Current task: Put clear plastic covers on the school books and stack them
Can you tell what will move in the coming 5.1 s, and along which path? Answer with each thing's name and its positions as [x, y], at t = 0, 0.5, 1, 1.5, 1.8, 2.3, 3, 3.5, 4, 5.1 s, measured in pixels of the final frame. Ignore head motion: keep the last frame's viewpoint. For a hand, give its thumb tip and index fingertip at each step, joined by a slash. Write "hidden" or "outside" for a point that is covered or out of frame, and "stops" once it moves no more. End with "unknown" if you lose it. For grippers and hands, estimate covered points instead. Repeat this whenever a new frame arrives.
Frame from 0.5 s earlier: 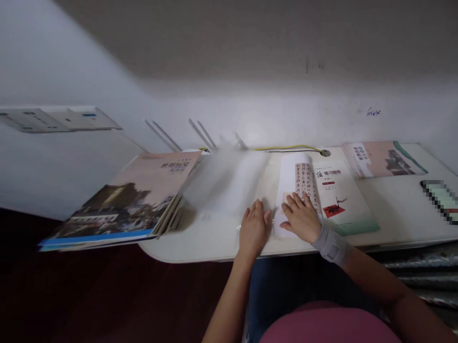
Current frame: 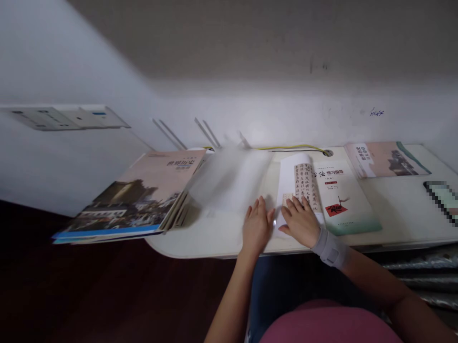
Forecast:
white and green calligraphy workbook: [323, 195] [321, 197] [318, 200] [323, 200] [322, 200] [320, 201] [319, 202] [318, 203] [319, 202] [335, 194]
clear plastic book cover: [276, 195] [272, 197] [264, 200] [266, 203] [266, 203] [266, 203] [266, 203] [266, 203] [266, 203] [303, 185]
left hand: [272, 211]/[263, 199] [276, 221]/[278, 213] [290, 237]/[290, 227] [322, 215]/[309, 196] [321, 219]/[307, 199] [313, 217]/[297, 201] [325, 225]/[309, 202] [318, 223]/[301, 204] [323, 226]/[311, 206] [275, 169]/[296, 165]
right hand: [279, 228]/[282, 208] [288, 230]/[276, 225] [307, 186]/[301, 177] [327, 197]/[326, 185] [328, 197]/[326, 185] [328, 197]/[325, 185] [328, 197]/[326, 185] [328, 197]/[326, 185] [328, 197]/[326, 185] [325, 197]/[316, 181]

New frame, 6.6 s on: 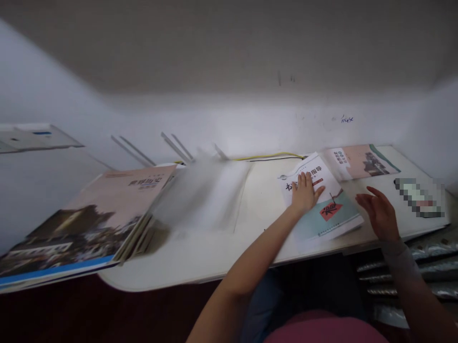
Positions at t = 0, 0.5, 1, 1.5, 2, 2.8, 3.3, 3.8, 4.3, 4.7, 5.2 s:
white and green calligraphy workbook: [320, 200] [320, 203] [301, 211] [297, 211] [296, 211] [294, 209] [296, 211] [298, 209] [294, 209] stops
clear plastic book cover: [320, 200] [320, 203] [301, 211] [297, 211] [296, 211] [295, 209] [296, 211] [298, 209] [294, 209] stops
left hand: [324, 191]/[309, 176] [327, 191]/[317, 178] [279, 206]/[269, 208] [288, 195]/[286, 185] [259, 189]/[255, 191] [260, 180]/[257, 186] [267, 185]/[263, 180] [293, 195]/[289, 184] [267, 193]/[264, 184] [242, 209]/[246, 207] [257, 209]/[257, 206]
right hand: [371, 199]/[365, 189] [357, 208]/[354, 198] [331, 211]/[326, 205] [309, 202]/[308, 190] [315, 193]/[319, 183] [325, 176]/[323, 172] [322, 179]/[322, 181] [299, 198]/[297, 186] [312, 196]/[312, 184] [325, 219]/[329, 202] [325, 222]/[330, 205]

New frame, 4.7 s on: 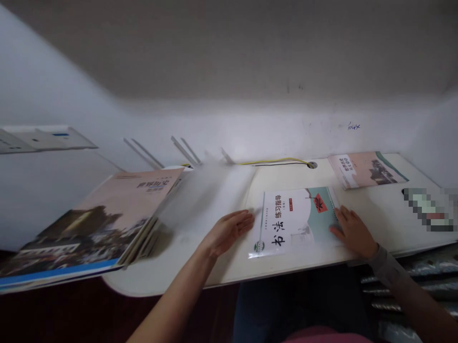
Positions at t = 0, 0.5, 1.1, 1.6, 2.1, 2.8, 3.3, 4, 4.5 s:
white and green calligraphy workbook: [298, 217] [298, 218] [350, 170] [358, 170] [366, 170] stops
clear plastic book cover: [298, 217] [298, 218] [350, 170] [358, 170] [366, 170] stops
clear plastic book cover: hidden hidden hidden hidden hidden [222, 199] [303, 189] [299, 215] [294, 218]
left hand: [247, 214]/[251, 212] [262, 215]/[262, 212] [315, 166]/[316, 166] unknown
right hand: [331, 228]/[334, 210] [330, 230]/[335, 213] [377, 226]/[377, 216] [360, 225]/[358, 219] [360, 226]/[360, 219] [331, 230]/[327, 224] [293, 225]/[306, 201] [350, 246]/[339, 237] [346, 235]/[341, 224]

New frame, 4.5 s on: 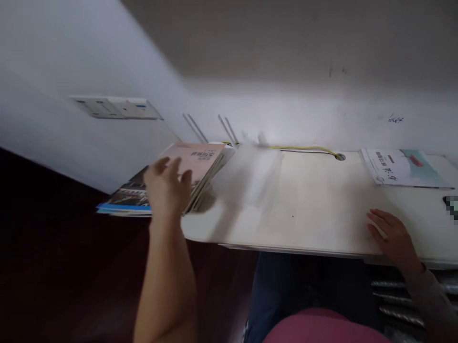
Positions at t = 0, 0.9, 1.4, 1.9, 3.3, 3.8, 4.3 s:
pink history book with blue stripe: [170, 175] [169, 180] [217, 158] [275, 132] [353, 199] [341, 199] [335, 200]
clear plastic book cover: [318, 205] [318, 205] [318, 205] [318, 205] [318, 205] [302, 198] [296, 199]
left hand: [196, 172]/[186, 164] [125, 189]/[113, 197] unknown
right hand: [369, 228]/[366, 217] [363, 229]/[359, 219] [363, 230]/[357, 221] [343, 226]/[345, 199] [388, 211]/[388, 215] [302, 222]/[293, 207] [297, 229]/[291, 205]

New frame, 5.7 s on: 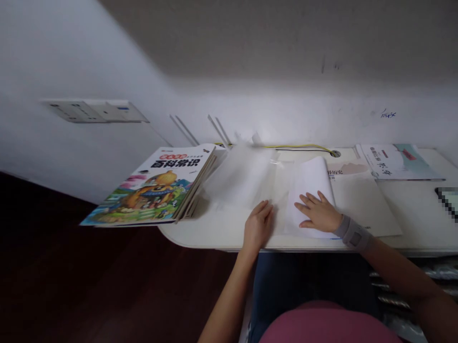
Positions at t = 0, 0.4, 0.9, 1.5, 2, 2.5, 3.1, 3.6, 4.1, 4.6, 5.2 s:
pink history book with blue stripe: [338, 198] [337, 199] [334, 199] [331, 199] [329, 200] [329, 197] [325, 199] [323, 197] [323, 198] [320, 201] [320, 201]
clear plastic book cover: [288, 198] [287, 198] [286, 198] [282, 200] [276, 199] stops
left hand: [272, 211]/[274, 207] [270, 211]/[272, 205] [272, 212]/[273, 206] [301, 236]/[303, 227] [300, 239]/[304, 231] [305, 228]/[309, 213] [325, 221]/[306, 204] [320, 209]/[299, 196] [336, 228]/[318, 203] [336, 235]/[313, 211] [335, 241]/[315, 216]
right hand: [299, 226]/[295, 204] [299, 229]/[297, 206] [299, 225]/[290, 211] [297, 204]/[290, 195] [287, 181]/[284, 174] [334, 184]/[331, 176] [346, 205]/[346, 190] stops

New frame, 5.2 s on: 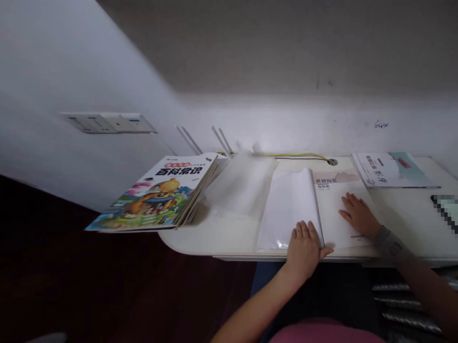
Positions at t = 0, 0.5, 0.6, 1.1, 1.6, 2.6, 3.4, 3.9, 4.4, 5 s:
pink history book with blue stripe: [317, 209] [319, 209] [319, 209] [318, 209] [315, 208] [312, 211] [311, 213] [310, 210] [283, 198] [286, 210]
clear plastic book cover: [273, 210] [270, 213] [270, 213] [269, 214] [272, 209] [272, 209] [272, 209] [272, 209] [272, 209] [330, 204]
left hand: [332, 249]/[312, 223] [275, 203]/[268, 190] [275, 203]/[267, 189] [277, 205]/[267, 187] [305, 214]/[297, 195] [331, 249]/[324, 225] [334, 257]/[327, 228] [316, 233]/[319, 218] unknown
right hand: [342, 211]/[342, 199] [291, 201]/[289, 190] [290, 203]/[288, 190] [288, 207]/[284, 192] [350, 202]/[353, 189] [375, 216]/[376, 221] [390, 248]/[386, 244] [354, 231]/[349, 222] [262, 238]/[262, 230] [359, 215]/[355, 215]

